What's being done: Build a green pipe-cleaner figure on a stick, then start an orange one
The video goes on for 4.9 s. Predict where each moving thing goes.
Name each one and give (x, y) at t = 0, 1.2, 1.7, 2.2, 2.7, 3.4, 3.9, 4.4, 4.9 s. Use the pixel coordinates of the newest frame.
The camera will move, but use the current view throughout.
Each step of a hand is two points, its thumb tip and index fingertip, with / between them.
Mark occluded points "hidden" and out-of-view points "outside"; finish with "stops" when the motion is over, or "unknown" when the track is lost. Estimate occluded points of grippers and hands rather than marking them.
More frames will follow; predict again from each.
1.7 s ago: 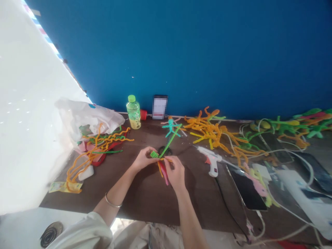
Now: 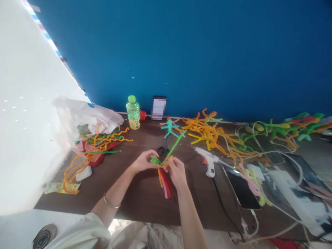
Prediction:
green pipe-cleaner figure with orange arms and red-pink legs: (160, 165) (161, 155) (160, 157) (159, 155) (158, 154) (157, 153) (157, 154) (156, 153) (155, 152)
left hand: (159, 168)/(158, 158) (158, 155)/(155, 153) (160, 158)/(159, 158) (159, 157)/(158, 155) (158, 156)/(157, 154) (157, 154)/(156, 154) (157, 154)/(156, 153) (156, 154)/(155, 154) (154, 152)/(153, 151)
right hand: (168, 159)/(167, 161) (165, 161)/(164, 156) (165, 161)/(162, 160) (164, 161)/(162, 158) (162, 160)/(160, 159) (162, 161)/(160, 161) (162, 161)/(159, 158) (160, 163)/(157, 158) (162, 164)/(157, 160)

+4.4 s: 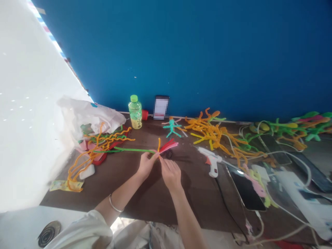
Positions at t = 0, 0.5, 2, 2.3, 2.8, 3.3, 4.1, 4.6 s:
green pipe-cleaner figure with orange arms and red-pink legs: (158, 153) (157, 151) (162, 169) (162, 171) (162, 173) (161, 177) (161, 159) (161, 161)
left hand: (158, 153)/(158, 153) (156, 151)/(156, 151) (164, 168)/(162, 168) (164, 171)/(162, 171) (164, 175)/(165, 174) (162, 178)/(165, 176) (161, 161)/(161, 152) (161, 162)/(161, 152)
right hand: (163, 163)/(159, 157) (164, 164)/(160, 160) (169, 162)/(166, 162) (168, 162)/(166, 165) (166, 161)/(163, 163) (167, 166)/(165, 165) (169, 159)/(170, 159) (170, 158)/(172, 156)

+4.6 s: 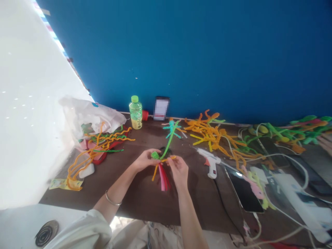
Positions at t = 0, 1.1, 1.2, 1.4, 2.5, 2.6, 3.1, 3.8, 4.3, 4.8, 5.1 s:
green pipe-cleaner figure with orange arms and red-pink legs: (160, 161) (159, 160) (158, 159) (159, 160) (168, 156) (168, 155) (166, 155) (163, 157) (165, 157) stops
left hand: (160, 162)/(161, 152) (160, 159)/(160, 154) (159, 158)/(159, 154) (160, 160)/(159, 155) (160, 161)/(158, 167) (161, 162)/(158, 170) (164, 159)/(166, 156) (162, 156)/(162, 163) (163, 158)/(166, 164) stops
right hand: (169, 159)/(171, 157) (165, 162)/(164, 160) (165, 163)/(163, 161) (166, 164)/(162, 162) (174, 163)/(171, 161) (175, 163)/(171, 160) (171, 163)/(167, 162) (168, 167)/(162, 163) (168, 165)/(163, 161) stops

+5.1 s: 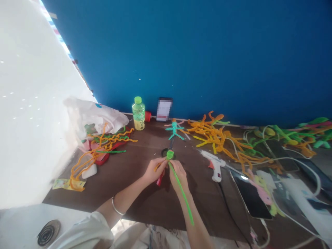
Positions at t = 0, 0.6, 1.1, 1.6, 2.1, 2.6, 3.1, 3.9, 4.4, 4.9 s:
green pipe-cleaner figure with orange arms and red-pink legs: (169, 160) (169, 162) (170, 162) (170, 162) (168, 160) (168, 160) (166, 157) (160, 152) (161, 153) (163, 154)
left hand: (167, 161)/(169, 168) (167, 162)/(169, 168) (168, 162)/(170, 167) (168, 162)/(169, 163) (167, 161)/(167, 163) (166, 161)/(167, 164) (164, 159)/(165, 162) (158, 152)/(159, 154) (159, 153)/(160, 154) (160, 154)/(162, 154)
right hand: (170, 165)/(166, 162) (170, 163)/(168, 163) (173, 162)/(172, 170) (172, 162)/(172, 169) (172, 165)/(170, 162) (174, 167)/(168, 160) (172, 160)/(168, 161) (164, 154)/(160, 154) (166, 159)/(160, 155) (166, 155)/(164, 155)

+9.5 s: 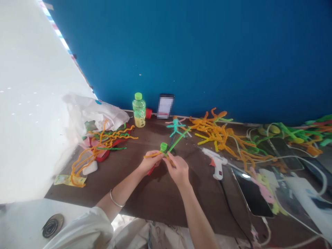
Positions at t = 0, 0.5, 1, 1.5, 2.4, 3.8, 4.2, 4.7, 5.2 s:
right hand: (167, 159)/(167, 153) (169, 158)/(166, 156) (167, 159)/(165, 156) (167, 160)/(164, 156) (170, 154)/(171, 165) (165, 161)/(163, 154) (169, 158)/(164, 154) (167, 159)/(166, 155) (166, 161)/(163, 157)

